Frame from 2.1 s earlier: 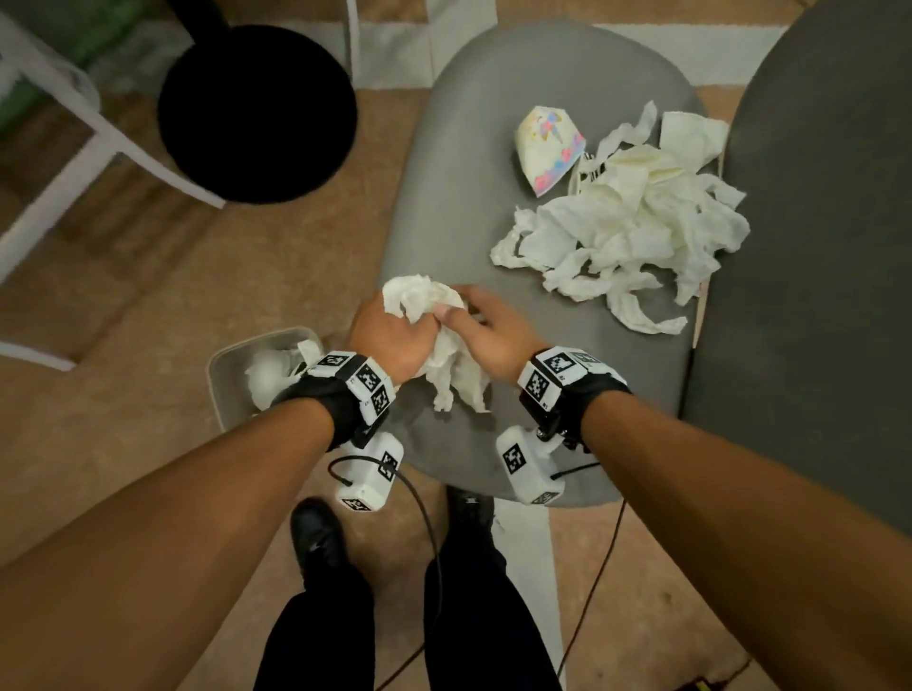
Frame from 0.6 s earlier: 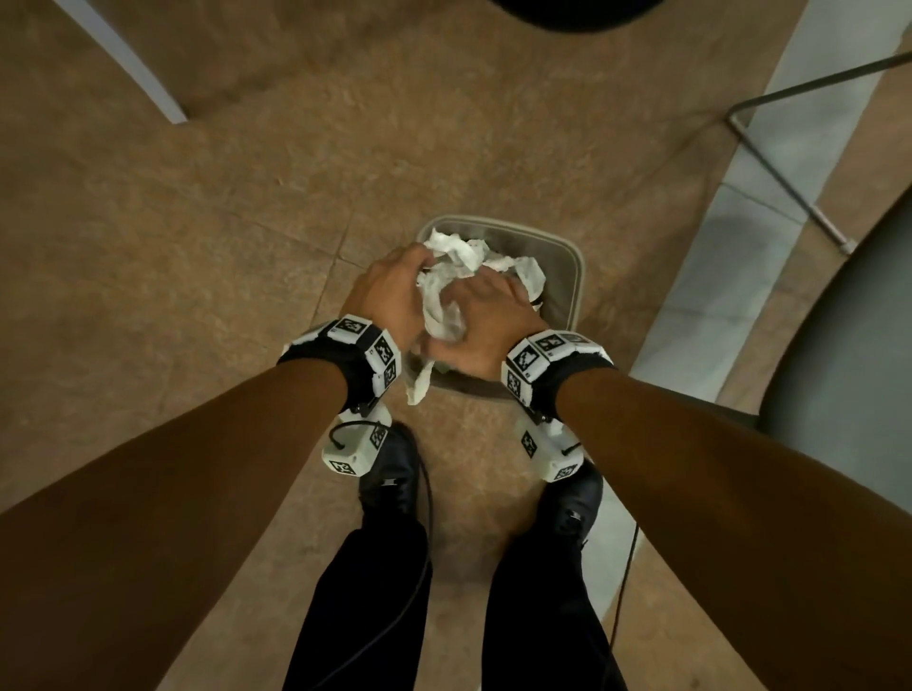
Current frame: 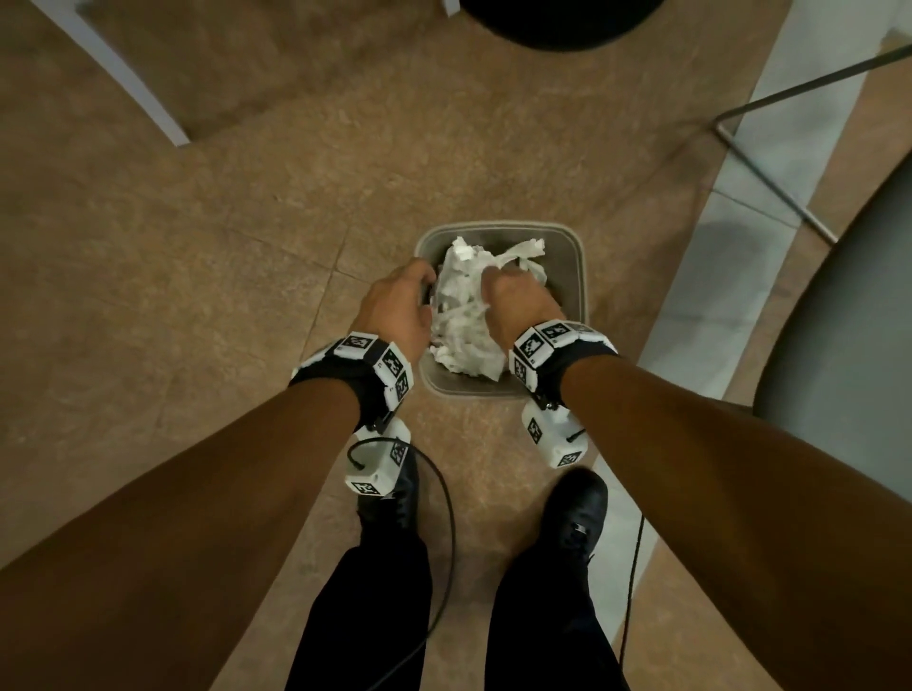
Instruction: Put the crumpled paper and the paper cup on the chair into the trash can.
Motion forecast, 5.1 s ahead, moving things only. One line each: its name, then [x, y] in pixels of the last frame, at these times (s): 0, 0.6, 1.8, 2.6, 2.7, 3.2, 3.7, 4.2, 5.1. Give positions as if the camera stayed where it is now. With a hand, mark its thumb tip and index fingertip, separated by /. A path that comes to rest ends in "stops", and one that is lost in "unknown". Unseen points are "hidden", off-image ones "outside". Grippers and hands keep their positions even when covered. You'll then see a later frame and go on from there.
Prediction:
crumpled white paper wad: [467, 311] [538, 319] [538, 319] [538, 319] [538, 319] [538, 319] hidden hidden hidden
small crumpled white paper: outside outside outside outside outside [571, 270] [480, 296] [522, 306] [522, 306]
left hand: [424, 304]/[432, 280] [520, 266]/[521, 247] outside outside [904, 409]/[869, 399] [619, 335]/[576, 283] [429, 334]/[434, 302] [514, 284]/[530, 255] outside
right hand: [501, 305]/[492, 289] [584, 293]/[565, 273] outside outside outside [592, 322]/[576, 285] [479, 338]/[480, 326] [555, 321]/[535, 302] outside

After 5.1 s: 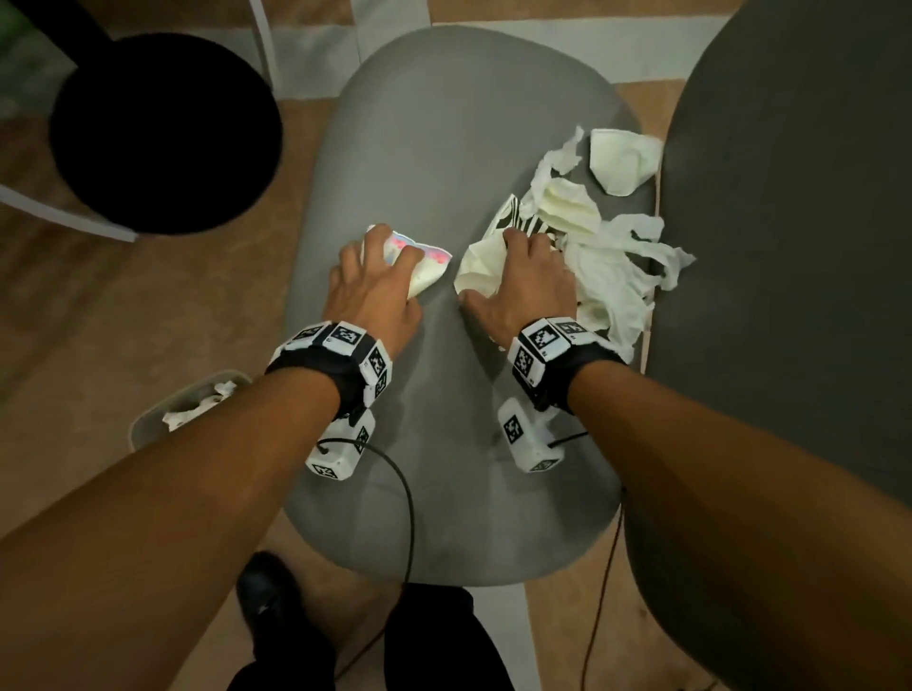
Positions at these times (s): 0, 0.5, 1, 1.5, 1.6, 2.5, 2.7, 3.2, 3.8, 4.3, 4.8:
pink and blue patterned paper cup: [413, 261] [260, 323] [156, 442] hidden hidden hidden hidden hidden [223, 423] stops
crushed cream paper cup: [482, 265] [314, 289] [163, 412] [209, 439] [225, 441] hidden hidden hidden hidden hidden hidden
large crumpled white tissue: [620, 278] [620, 278] [620, 278] [620, 278] [620, 278] [620, 278] [620, 278] [573, 279] [501, 320] [381, 350] [329, 399]
left hand: [406, 304]/[415, 258] [272, 365]/[236, 323] [173, 460]/[148, 460] [149, 481]/[141, 467] [150, 481]/[141, 470] [189, 374]/[200, 349] [343, 331]/[353, 278] [537, 348]/[537, 269] [479, 340]/[480, 313] [373, 383]/[390, 354] [285, 445]/[286, 417]
right hand: [469, 293]/[507, 243] [305, 314]/[322, 264] [149, 440]/[166, 397] [206, 456]/[215, 429] [227, 455]/[234, 435] [230, 350]/[234, 348] [437, 317]/[435, 304] [576, 304]/[590, 273] [511, 336]/[537, 288] [369, 376]/[363, 333] [325, 451]/[318, 376]

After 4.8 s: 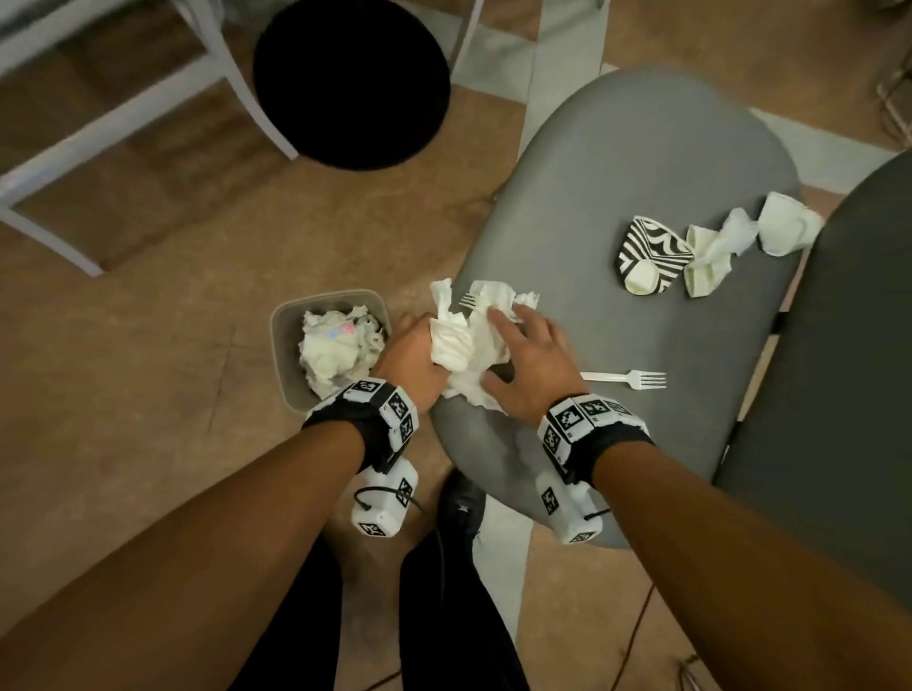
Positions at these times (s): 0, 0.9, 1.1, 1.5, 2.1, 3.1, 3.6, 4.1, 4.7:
large crumpled white tissue: [470, 339] [329, 332] [322, 330] [332, 338] stops
black and white striped paper cup: [651, 255] [651, 255] [651, 255] [651, 255] [651, 255] [651, 255] [646, 252] [591, 271] [333, 327]
white plastic fork: [624, 379] [624, 379] [624, 379] [624, 379] [624, 379] [629, 278] [631, 227] [575, 239] [310, 304]
flattened white paper cup: [787, 224] hidden hidden hidden hidden [786, 219] [763, 220] [655, 266] [390, 285]
crushed paper cup with tissue scrap: [711, 255] [711, 255] [711, 255] [711, 255] [711, 255] [711, 255] [711, 255] [574, 266] [366, 283]
left hand: [449, 358]/[448, 337] [332, 362]/[299, 326] [310, 361]/[298, 331] [297, 363]/[309, 349] [291, 342]/[299, 326] [648, 291]/[644, 275] [643, 269]/[632, 212] [592, 289]/[573, 232] [314, 340]/[296, 312]
right hand: [486, 373]/[495, 311] [353, 363]/[355, 352] [340, 354]/[344, 334] [315, 378]/[312, 350] [327, 349]/[328, 319] [770, 246]/[794, 226] [759, 235]/[788, 194] [668, 286]/[671, 257] [364, 294]/[388, 251]

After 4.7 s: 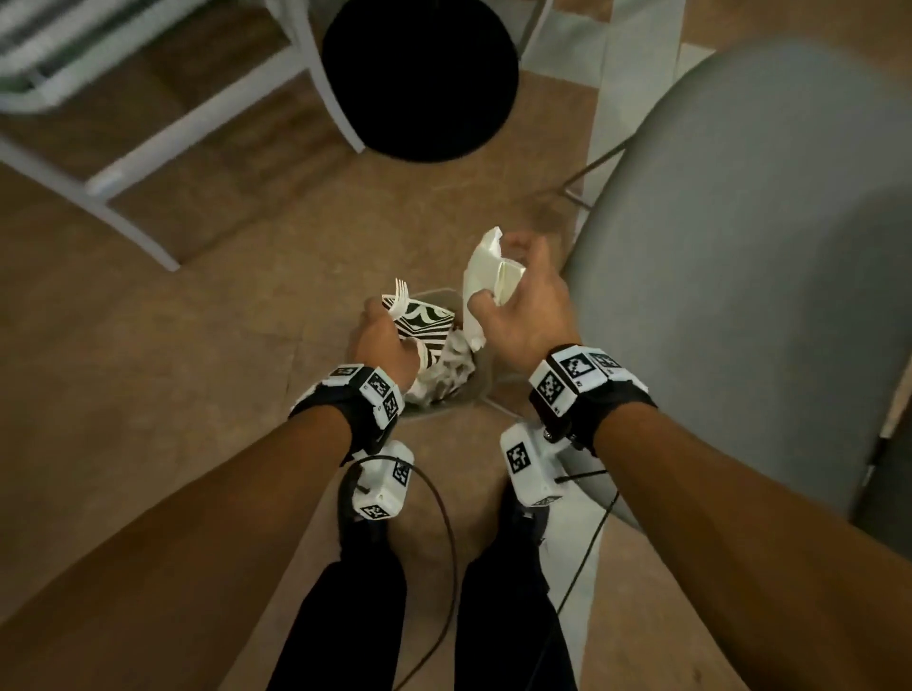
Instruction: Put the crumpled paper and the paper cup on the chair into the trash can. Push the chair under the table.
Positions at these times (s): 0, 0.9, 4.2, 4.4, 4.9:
black and white striped paper cup: [423, 325] [419, 386] hidden hidden hidden
left hand: [410, 338]/[390, 309] [365, 357]/[359, 359] outside outside outside
right hand: [481, 291]/[506, 243] [403, 350]/[399, 337] outside outside outside

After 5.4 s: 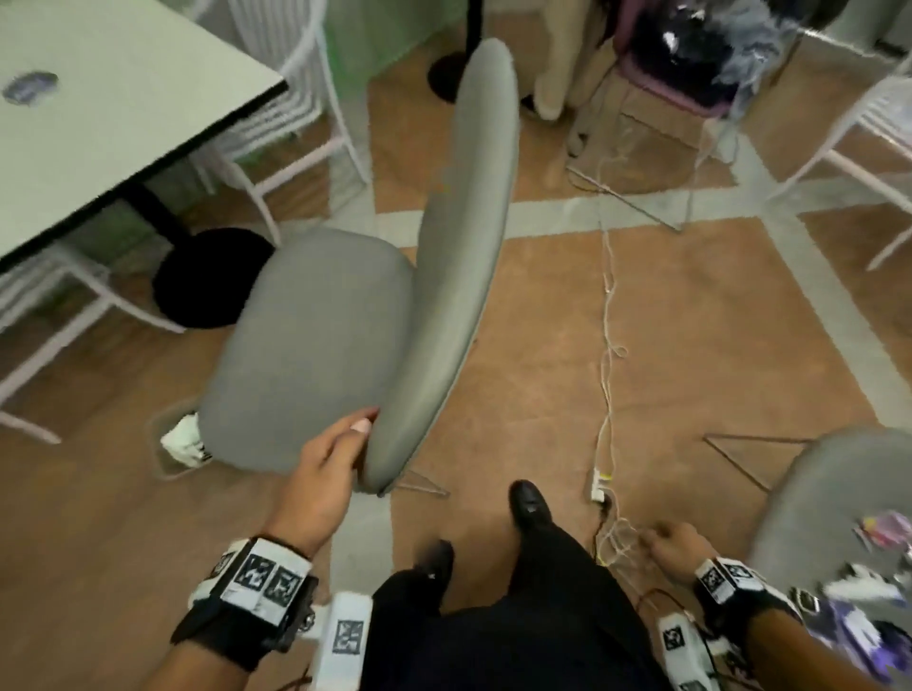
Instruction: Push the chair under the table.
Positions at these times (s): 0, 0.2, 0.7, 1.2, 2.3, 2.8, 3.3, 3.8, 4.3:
gray padded chair: [356, 335] [349, 322] [351, 306] [326, 314] [312, 324] [307, 319] [270, 295] [238, 265] [212, 265]
left hand: [363, 419]/[386, 412] [391, 367]/[409, 383] [465, 217]/[457, 290] [489, 240]/[439, 265] [302, 314]/[302, 366] [272, 293]/[274, 336] [168, 232]/[173, 272] [79, 153]/[85, 193] outside
right hand: [637, 538]/[638, 549] [602, 412]/[599, 410] [517, 119]/[495, 122] [459, 104]/[484, 122] [439, 176]/[476, 189] [418, 160]/[452, 169] [327, 117]/[365, 132] [239, 63]/[273, 84] [178, 49]/[215, 65]

